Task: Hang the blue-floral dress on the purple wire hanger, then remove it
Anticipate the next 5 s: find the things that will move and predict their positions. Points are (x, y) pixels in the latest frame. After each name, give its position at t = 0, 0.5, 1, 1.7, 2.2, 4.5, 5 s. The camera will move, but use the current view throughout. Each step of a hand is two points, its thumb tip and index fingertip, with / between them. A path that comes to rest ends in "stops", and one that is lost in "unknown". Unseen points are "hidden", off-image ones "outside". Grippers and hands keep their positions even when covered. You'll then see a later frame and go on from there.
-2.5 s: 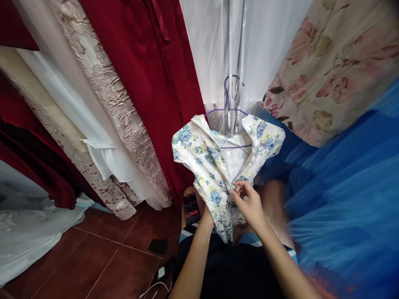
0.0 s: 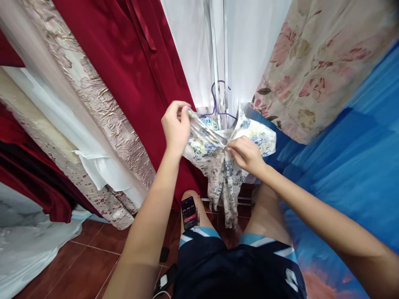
white dress with blue floral print: (226, 162) (235, 175) (231, 204) (240, 170) (236, 168) hidden (223, 168)
purple wire hanger: (218, 120) (218, 120) (218, 120) (218, 120) (218, 120) hidden (229, 127)
left hand: (187, 109)/(191, 110) (188, 158)/(191, 159) (244, 165)/(245, 169) (223, 166)/(222, 177) (193, 175)/(192, 175) unknown
right hand: (231, 148)/(228, 150) (244, 162)/(243, 164) (239, 192)/(233, 192) (246, 120)/(249, 124) (242, 122)/(242, 124) (243, 220)/(236, 232) (237, 192)/(238, 188)

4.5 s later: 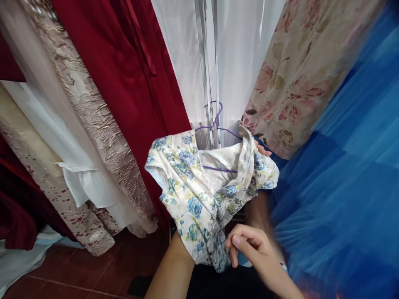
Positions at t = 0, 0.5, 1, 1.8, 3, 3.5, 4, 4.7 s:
white dress with blue floral print: hidden (215, 182) (215, 185) (216, 182) (222, 176) (229, 184) (240, 188) (258, 219)
right hand: (232, 235)/(226, 249) (228, 206)/(229, 202) (229, 205)/(230, 212) (227, 140)/(225, 141) (228, 161)/(229, 166) (235, 180)/(236, 181) (237, 171)/(225, 173) (258, 195)/(249, 189)

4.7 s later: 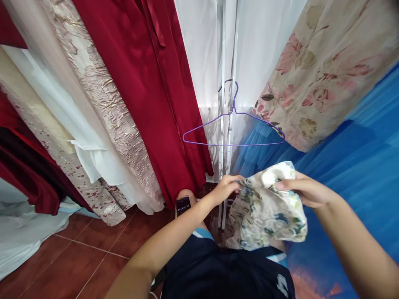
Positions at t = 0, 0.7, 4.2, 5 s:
white dress with blue floral print: (267, 209) (222, 186) hidden (219, 174)
purple wire hanger: (233, 128) (233, 128) hidden (218, 122)
left hand: (243, 187)/(244, 187) (181, 154)/(186, 154) unknown
right hand: (270, 186)/(260, 179) (249, 152)/(247, 141) unknown

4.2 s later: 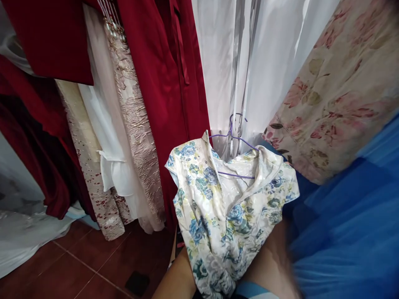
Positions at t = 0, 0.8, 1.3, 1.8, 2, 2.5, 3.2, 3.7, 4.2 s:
white dress with blue floral print: hidden (227, 197) (229, 193) (229, 188) (226, 187) (229, 191) (235, 181) (243, 227) (259, 240)

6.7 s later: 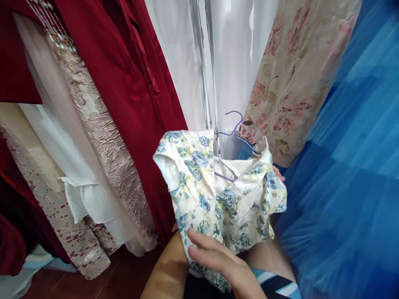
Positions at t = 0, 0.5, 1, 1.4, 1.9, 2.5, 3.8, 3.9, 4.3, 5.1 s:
white dress with blue floral print: hidden hidden (217, 193) (215, 193) (223, 191) (220, 189) (224, 186) (230, 192) (237, 188) (235, 221)
right hand: outside/(193, 249) (227, 236)/(218, 236) (222, 209)/(225, 215) (226, 207)/(231, 216) (227, 205)/(228, 212) (224, 171)/(225, 177) (230, 178)/(231, 184) (236, 182)/(236, 188) (235, 182)/(234, 173) (234, 195)/(231, 193)

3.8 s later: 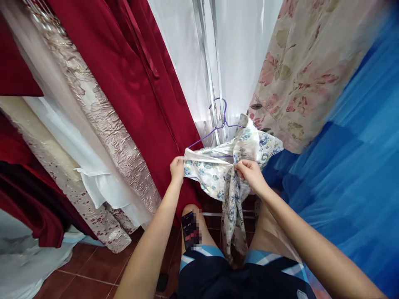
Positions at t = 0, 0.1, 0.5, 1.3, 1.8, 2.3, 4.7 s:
white dress with blue floral print: (231, 173) (237, 179) (244, 175) (242, 207) (236, 199) (224, 183) hidden
left hand: (183, 157)/(186, 158) (197, 168)/(198, 172) (225, 166)/(227, 169) (231, 196)/(233, 197) (201, 191)/(202, 193) (180, 154)/(182, 155) unknown
right hand: (236, 165)/(238, 171) (243, 169)/(243, 175) (242, 169)/(241, 160) (241, 181)/(238, 180) (253, 162)/(254, 161) (243, 153)/(245, 157) (239, 203)/(233, 190)

